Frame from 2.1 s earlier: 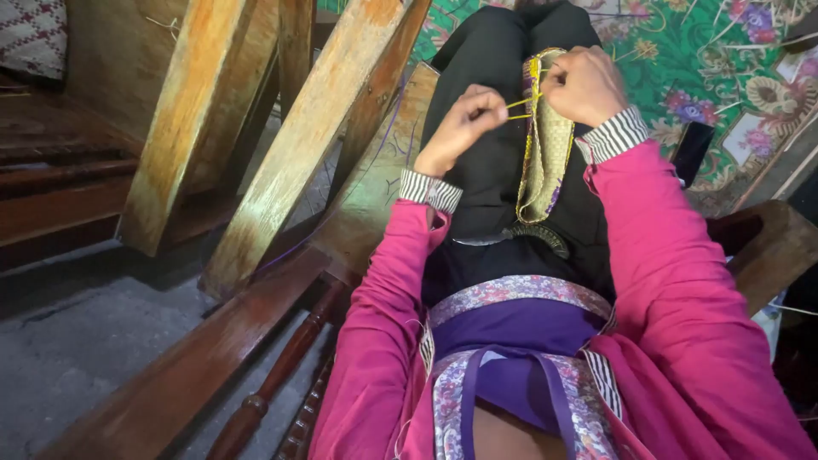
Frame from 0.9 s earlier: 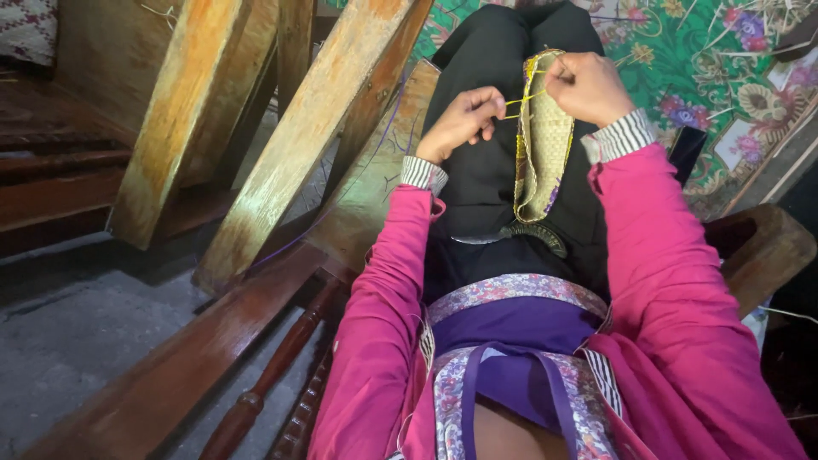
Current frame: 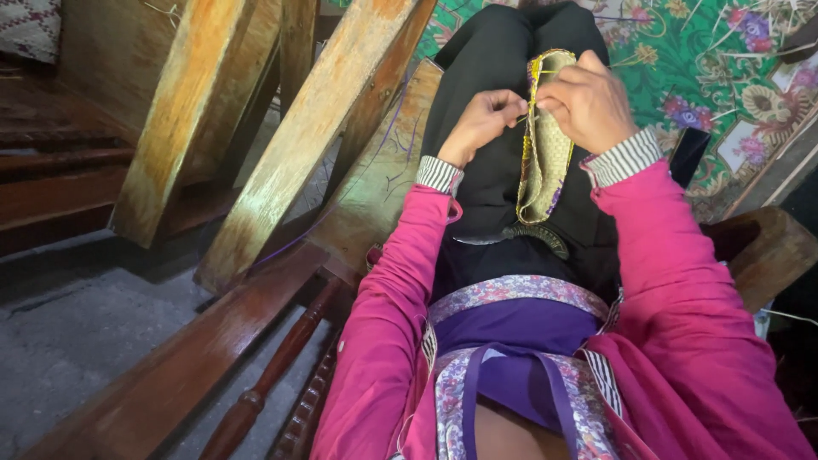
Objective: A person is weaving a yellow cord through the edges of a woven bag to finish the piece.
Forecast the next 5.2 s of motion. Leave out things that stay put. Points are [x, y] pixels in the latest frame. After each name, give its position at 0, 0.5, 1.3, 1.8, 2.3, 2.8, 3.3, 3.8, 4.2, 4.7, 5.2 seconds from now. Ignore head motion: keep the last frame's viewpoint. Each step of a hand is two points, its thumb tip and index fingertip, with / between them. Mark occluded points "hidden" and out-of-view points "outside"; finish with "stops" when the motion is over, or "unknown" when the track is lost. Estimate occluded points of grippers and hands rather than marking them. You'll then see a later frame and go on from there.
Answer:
yellow cord: [533, 92] [537, 85] [536, 91] [538, 91] [536, 85] [539, 84] [551, 67] [568, 62] [568, 63] [563, 67] [542, 71]
left hand: [526, 103]/[520, 117] [526, 104]/[530, 118] [540, 116]/[525, 94] [533, 121]/[530, 95] [528, 127]/[515, 107] [530, 105]/[530, 106] [519, 101]/[522, 92] [527, 102]/[524, 87] [537, 81]/[535, 84] [535, 75]/[527, 98] [528, 78]/[534, 82]
right hand: [536, 99]/[544, 101] [561, 70]/[554, 71] [549, 79]/[550, 86] [565, 73]/[556, 77] [562, 65]/[552, 73] [555, 72]/[549, 80] [574, 91]/[564, 43] [570, 94]/[547, 80] [574, 94]/[551, 84] [571, 96]/[548, 87] [549, 84]/[536, 81]

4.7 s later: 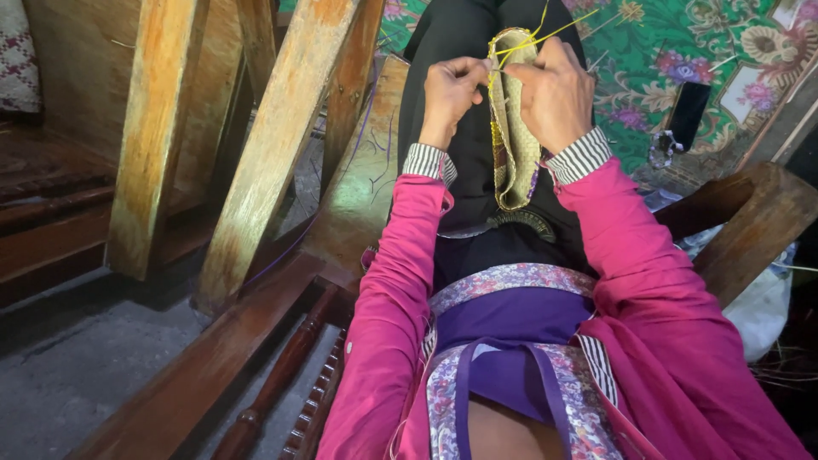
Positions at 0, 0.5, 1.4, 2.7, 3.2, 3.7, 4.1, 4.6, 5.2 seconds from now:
yellow cord: [518, 47] [498, 54] [505, 66] [471, 112] [486, 91] [503, 75] [502, 69] [507, 67] [470, 112]
left hand: [491, 59]/[487, 84] [486, 63]/[493, 67] [494, 76]/[497, 79] [425, 172]/[412, 183] [451, 126]/[466, 125] [492, 85]/[499, 60] [494, 76]/[496, 71] [490, 79]/[496, 79] [422, 170]/[431, 171]
right hand: [532, 76]/[506, 70] [508, 66]/[495, 65] [518, 71]/[517, 67] [530, 67]/[521, 65] [554, 32]/[574, 30] [567, 30]/[574, 10] [545, 56]/[544, 54] [512, 71]/[502, 65] [520, 45]/[511, 43]

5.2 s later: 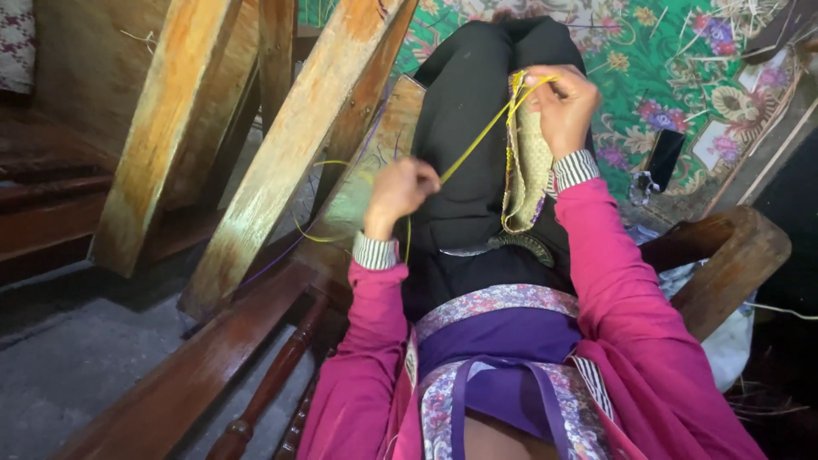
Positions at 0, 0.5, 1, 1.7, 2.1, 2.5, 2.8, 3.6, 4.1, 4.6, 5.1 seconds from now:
yellow cord: [483, 134] [538, 98] [510, 101] [497, 115] [503, 104] [491, 118] [499, 116] [427, 134] [428, 126] [428, 128] [490, 117]
left hand: [430, 186]/[439, 188] [532, 112]/[534, 107] [499, 103]/[504, 86] [473, 131]/[479, 134] [498, 107]/[505, 94] [460, 133]/[469, 137] [499, 71]/[510, 100] [483, 105]/[491, 88] [495, 108]/[500, 115] [498, 110]/[495, 117] [483, 130]/[477, 138]
right hand: [534, 78]/[527, 75] [532, 74]/[531, 69] [532, 71]/[532, 74] [529, 101]/[526, 104] [540, 89]/[530, 101] [520, 95]/[510, 105] [525, 105]/[522, 111] [523, 113]/[511, 105] [507, 124]/[505, 106] [510, 126]/[508, 105] [513, 123]/[513, 104]

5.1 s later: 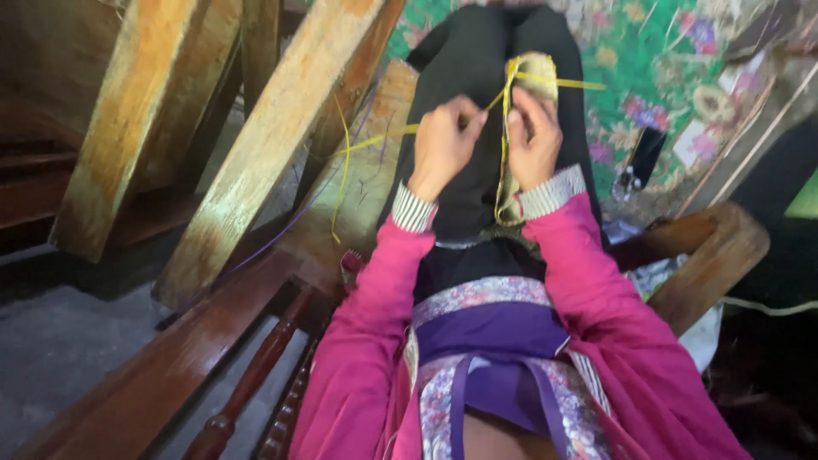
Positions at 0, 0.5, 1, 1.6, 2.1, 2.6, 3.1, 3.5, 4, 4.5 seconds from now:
yellow cord: [492, 103] [475, 127] [394, 201] [520, 219] [523, 161] [499, 160] [488, 133] [447, 76] [480, 43] [494, 54]
left hand: [484, 117]/[477, 125] [451, 154]/[447, 157] [502, 268]/[505, 270] [530, 348]/[543, 337] [486, 171]/[490, 167] [510, 114]/[501, 97] [406, 62]/[384, 66] [484, 134]/[467, 83] [505, 98]/[513, 75] [525, 107]/[534, 101]
right hand: [515, 111]/[516, 92] [520, 132]/[544, 108] [480, 227]/[444, 193] [400, 258]/[412, 269] [583, 178]/[581, 143] [579, 141]/[588, 124] [569, 208]/[555, 211] [590, 152]/[570, 174] [502, 127]/[527, 104] [541, 119]/[539, 100]

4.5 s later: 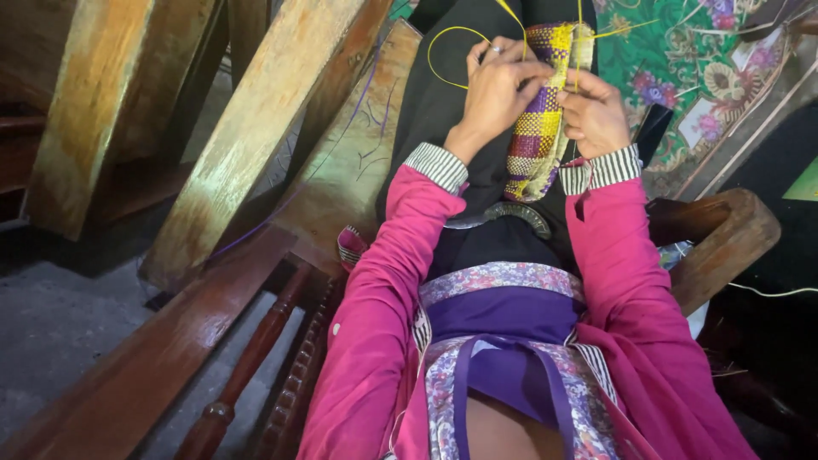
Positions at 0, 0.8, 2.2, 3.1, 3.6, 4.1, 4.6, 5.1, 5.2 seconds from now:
woven straw bag: [546, 112] [543, 115] [524, 111] [528, 102] [535, 103] stops
yellow cord: [511, 18] [509, 50] [497, 48] [482, 38] [482, 32] [481, 27] [486, 8] [476, 24] [477, 23]
left hand: [543, 80]/[553, 73] [545, 78]/[552, 70] [517, 53]/[520, 56] [521, 75]/[503, 64] [519, 83]/[509, 53] [509, 41]/[507, 56] [519, 25]/[516, 43] [514, 84]/[517, 64] [514, 85]/[519, 63]
right hand: [558, 93]/[557, 73] [555, 94]/[554, 74] [551, 68]/[575, 28] [560, 21]/[562, 18] outside [615, 2]/[616, 6] outside outside outside

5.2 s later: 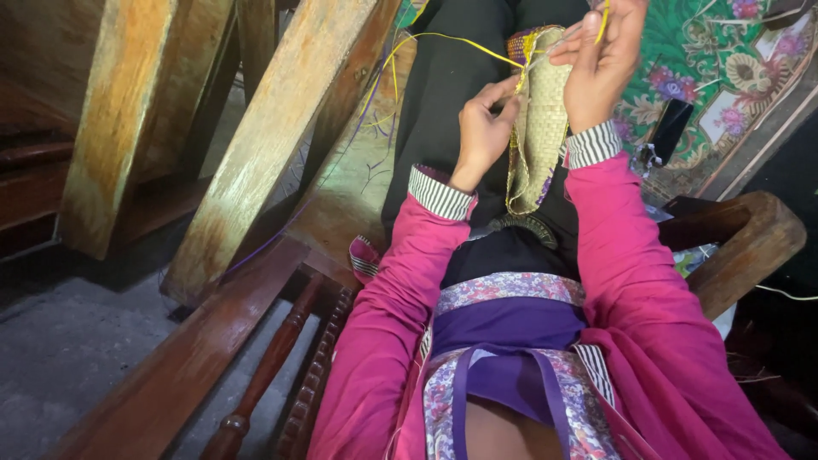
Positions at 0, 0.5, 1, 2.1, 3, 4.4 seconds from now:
left hand: [518, 98]/[522, 77] [516, 98]/[518, 71] [518, 107]/[517, 78] [519, 107]/[522, 100] [522, 112]/[517, 90] [520, 85]/[520, 70]
right hand: [597, 13]/outside [589, 7]/outside [586, 3]/[578, 2] [546, 4]/[552, 5] outside outside/[555, 10]

